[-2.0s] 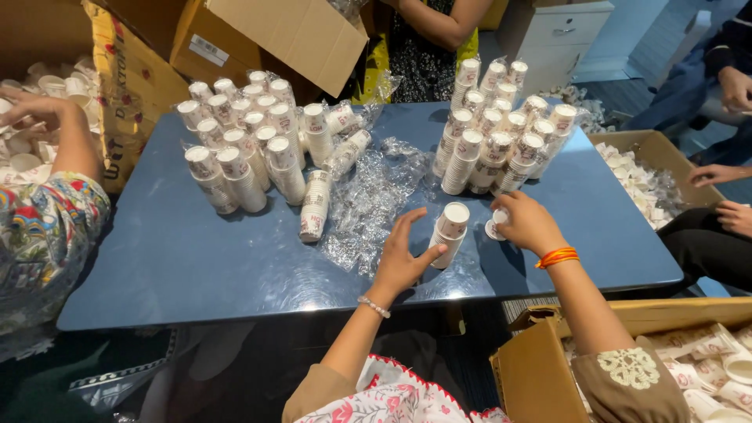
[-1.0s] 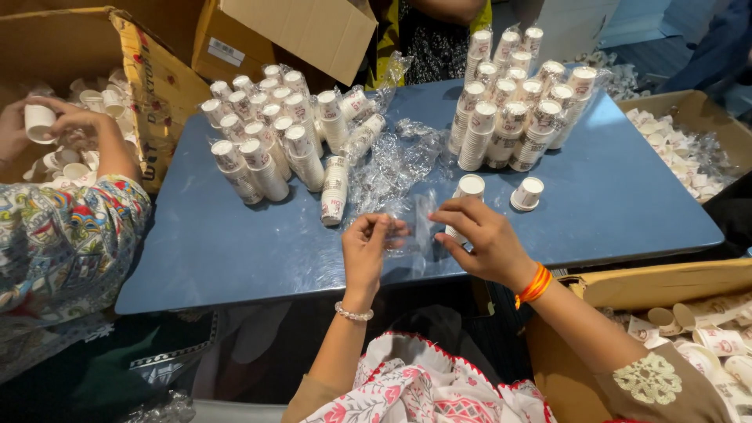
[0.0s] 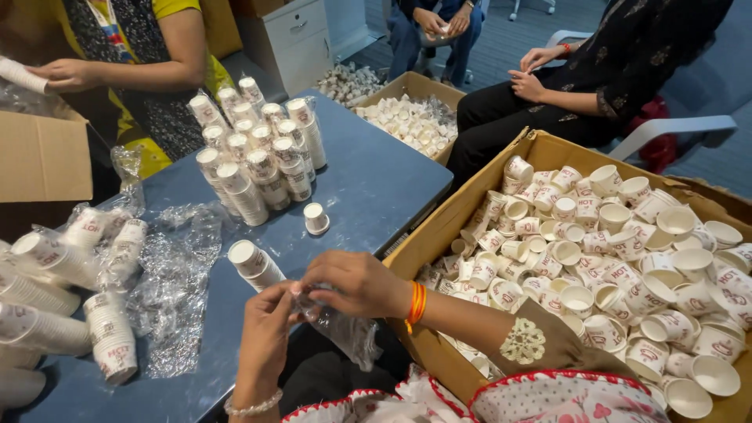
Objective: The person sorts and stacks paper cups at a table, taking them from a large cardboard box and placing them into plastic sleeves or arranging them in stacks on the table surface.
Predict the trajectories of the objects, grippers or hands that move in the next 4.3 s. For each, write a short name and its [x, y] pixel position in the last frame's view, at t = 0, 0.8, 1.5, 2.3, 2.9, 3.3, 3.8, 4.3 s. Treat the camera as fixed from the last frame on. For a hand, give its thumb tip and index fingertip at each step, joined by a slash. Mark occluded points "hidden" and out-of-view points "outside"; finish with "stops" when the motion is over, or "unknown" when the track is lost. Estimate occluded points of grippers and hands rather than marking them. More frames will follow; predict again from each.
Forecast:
tall stack of paper cups: [260, 269] [260, 269] [260, 269] [308, 260] [299, 314] [285, 333] [302, 269] [276, 217]
clear plastic sleeve: [338, 327] [281, 331] [251, 264] [317, 254] [300, 316] [284, 336] [303, 268] [275, 217]
stack of white paper cups: [315, 219] [315, 219] [315, 219] [315, 219] [315, 219] [315, 219] [315, 219] [309, 248]
left hand: [292, 284]/[306, 286] [243, 289]/[262, 280] [236, 271]/[251, 272] [245, 282]/[263, 282] [263, 275]/[269, 281] [254, 281]/[258, 281] [305, 291]/[281, 260] [295, 236]/[268, 232]
right hand: [313, 300]/[304, 282] [306, 270]/[294, 272] [274, 244]/[264, 238] [308, 280]/[301, 263] [273, 271]/[274, 263] [267, 296]/[256, 276] [297, 256]/[293, 254] [315, 254]/[305, 229]

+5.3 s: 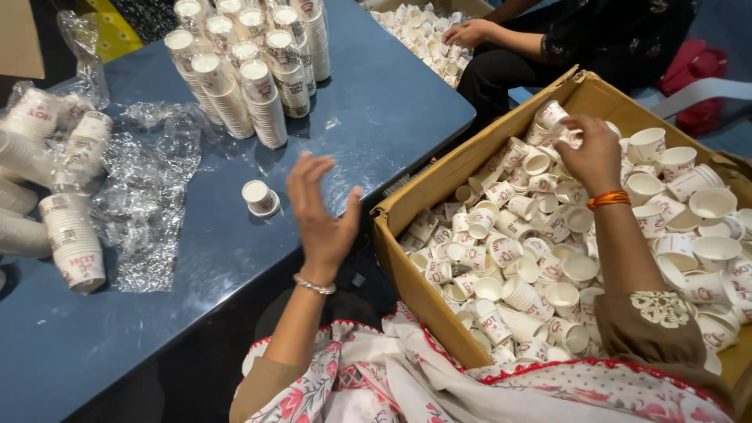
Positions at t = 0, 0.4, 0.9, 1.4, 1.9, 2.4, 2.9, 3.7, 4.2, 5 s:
stack of white paper cups: [260, 197] [260, 197] [260, 197] [264, 185] [287, 198] [281, 208] [277, 199] [268, 203] [272, 200] [277, 199]
white printed paper cup: hidden [548, 120] [443, 197] [252, 182] [279, 196] hidden hidden hidden hidden hidden
white printed paper cup: hidden hidden hidden hidden [400, 177] [272, 202] [271, 195] [264, 198] [269, 196] [274, 195]
left hand: [358, 190]/[331, 164] [457, 217]/[449, 182] [449, 218]/[452, 174] [276, 180]/[239, 165] [302, 209]/[273, 188] [294, 216]/[263, 178] [297, 212]/[267, 185] [294, 212]/[264, 188] [297, 211]/[267, 188] [300, 210]/[270, 186]
right hand: [547, 144]/[556, 125] [534, 130]/[553, 106] [446, 212]/[443, 182] [484, 231]/[477, 214] [389, 192]/[398, 159] [285, 217]/[271, 182] [419, 214]/[431, 191] [448, 245]/[437, 238] [472, 276]/[469, 262] [532, 285]/[507, 274]

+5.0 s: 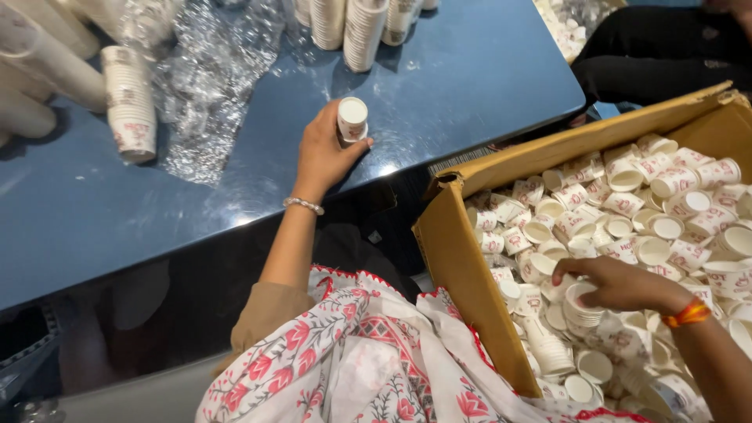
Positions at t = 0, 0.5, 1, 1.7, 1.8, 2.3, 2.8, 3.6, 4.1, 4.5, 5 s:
stack of white paper cups: [353, 122] [330, 131] [333, 111] [331, 113] [332, 105] [347, 113] [347, 109] [354, 105] stops
white printed paper cup: [353, 116] [343, 109] [331, 101] hidden hidden hidden hidden hidden hidden hidden hidden
short stack of paper cups: [583, 304] [395, 98] [399, 77] [317, 68] [322, 72] [347, 102] hidden hidden hidden hidden hidden
white printed paper cup: hidden [324, 96] [355, 100] [398, 106] [398, 106] [366, 76] [344, 93] [341, 82] stops
short stack of paper cups: hidden hidden hidden hidden hidden hidden hidden hidden hidden [559, 196] [519, 169]
left hand: [373, 141]/[351, 105] [351, 130]/[298, 47] [360, 116]/[327, 89] [349, 80]/[319, 44] [357, 87]/[315, 39] [375, 132]/[346, 93] [374, 134]/[338, 85] [558, 241]/[571, 215] [545, 231]/[550, 201] [563, 235]/[571, 173] [540, 191]/[528, 147]
right hand: [581, 300]/[555, 280] [400, 96]/[375, 72] [413, 79]/[398, 45] [363, 105]/[334, 47] [383, 111]/[362, 52] [374, 88]/[378, 58] [380, 112]/[384, 84] [638, 249]/[646, 224] [644, 213]/[635, 203] [575, 218]/[552, 197] [546, 231]/[548, 188]

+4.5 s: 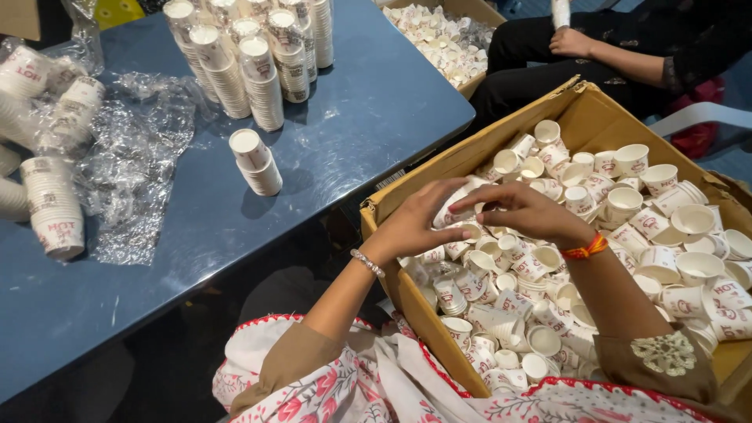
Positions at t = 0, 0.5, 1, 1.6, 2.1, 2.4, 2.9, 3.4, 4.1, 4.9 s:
short stack of paper cups: [462, 202] [418, 189] [254, 141] [255, 145] hidden hidden hidden hidden hidden hidden
white printed paper cup: hidden hidden [487, 168] [272, 106] [259, 146] [262, 143] [258, 146] [255, 145] [247, 137] [247, 137]
clear plastic sleeve: hidden hidden hidden hidden hidden hidden [134, 198] [154, 192] [211, 157] [294, 217]
left hand: [471, 235]/[463, 181] [437, 203]/[421, 169] [273, 148]/[236, 118] [280, 177]/[235, 145] [275, 173]/[248, 145] [264, 186]/[228, 152] [165, 229]/[164, 223] [179, 212]/[165, 207] [189, 205]/[174, 178] [204, 203]/[173, 196]
right hand: [482, 217]/[459, 204] [479, 233]/[470, 196] [487, 174]/[484, 147] [278, 127]/[273, 88] [261, 169]/[262, 115] [265, 168]/[274, 115] [270, 154]/[278, 122] [272, 149]/[279, 125] [273, 148]/[271, 145] [290, 176]/[285, 160]

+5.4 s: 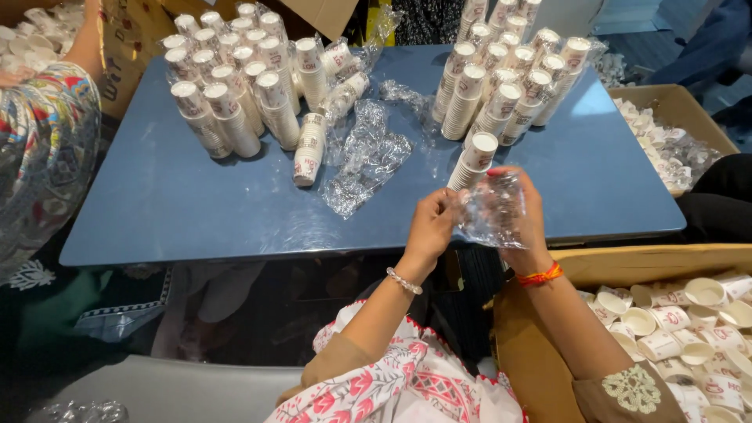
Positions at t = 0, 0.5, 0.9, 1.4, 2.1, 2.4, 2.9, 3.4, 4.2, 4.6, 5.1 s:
stack of white paper cups: [470, 166] [470, 166] [470, 166] [468, 173] [457, 164] [466, 170] [446, 200] [461, 207] [459, 196] [457, 205] [441, 185]
clear plastic sleeve: [490, 214] [517, 121] [473, 143] [468, 162] [459, 152] [470, 160] [460, 206] [474, 219] [467, 211] [467, 220] [442, 204]
left hand: [466, 193]/[470, 204] [482, 118]/[476, 145] [458, 147]/[455, 161] [445, 179]/[436, 189] [433, 172]/[424, 182] [436, 172]/[425, 184] [409, 159]/[412, 175] [434, 153]/[427, 170] [454, 177]/[447, 169] [446, 174]/[438, 170] [429, 172]/[428, 159]
right hand: [494, 182]/[493, 172] [497, 132]/[506, 120] [485, 154]/[487, 150] [470, 182]/[470, 173] [466, 174]/[458, 178] [462, 185]/[458, 174] [448, 191]/[437, 181] [451, 177]/[443, 170] [460, 164]/[464, 162] [461, 164]/[462, 160] [467, 159]/[466, 160]

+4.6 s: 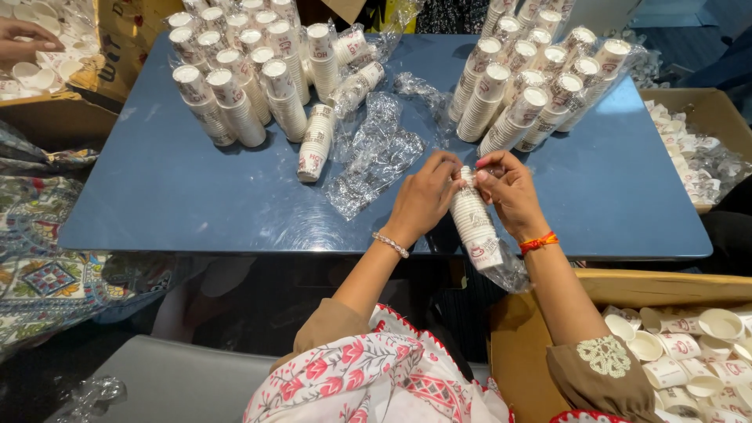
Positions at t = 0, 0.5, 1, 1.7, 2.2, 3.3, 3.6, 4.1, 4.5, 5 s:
stack of white paper cups: [475, 220] [457, 196] [463, 212] [450, 234] [468, 235] [482, 232] [480, 225] [476, 228] [471, 224] [484, 175]
clear plastic sleeve: [483, 233] [456, 213] [468, 225] [451, 245] [470, 243] [484, 236] [480, 225] [476, 230] [469, 226] [485, 174]
left hand: [463, 182]/[454, 177] [444, 179]/[444, 164] [446, 180]/[443, 175] [442, 188]/[438, 182] [459, 194]/[458, 189] [459, 190]/[458, 187] [453, 168]/[446, 166] [467, 185]/[466, 175] [477, 206]/[476, 175] [486, 195]/[479, 159]
right hand: [480, 171]/[481, 166] [487, 166]/[485, 167] [481, 173]/[484, 169] [472, 189]/[470, 186] [483, 186]/[482, 185] [465, 183]/[466, 175] [456, 192]/[461, 168] [469, 175]/[472, 170] [481, 170]/[476, 173] [491, 177]/[484, 178]

